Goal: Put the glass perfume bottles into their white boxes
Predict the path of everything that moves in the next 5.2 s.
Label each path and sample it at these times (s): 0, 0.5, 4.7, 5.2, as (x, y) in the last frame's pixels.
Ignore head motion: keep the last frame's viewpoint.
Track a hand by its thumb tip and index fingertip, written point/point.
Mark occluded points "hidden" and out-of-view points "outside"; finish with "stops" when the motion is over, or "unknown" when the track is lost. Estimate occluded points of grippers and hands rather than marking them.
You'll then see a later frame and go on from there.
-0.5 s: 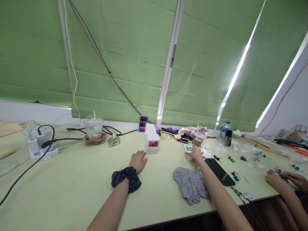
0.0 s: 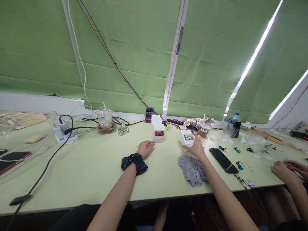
white perfume box with green picture: (187, 137) (156, 143) (159, 146) (160, 146)
right hand: (185, 145)/(193, 134) (152, 156)/(164, 136) unknown

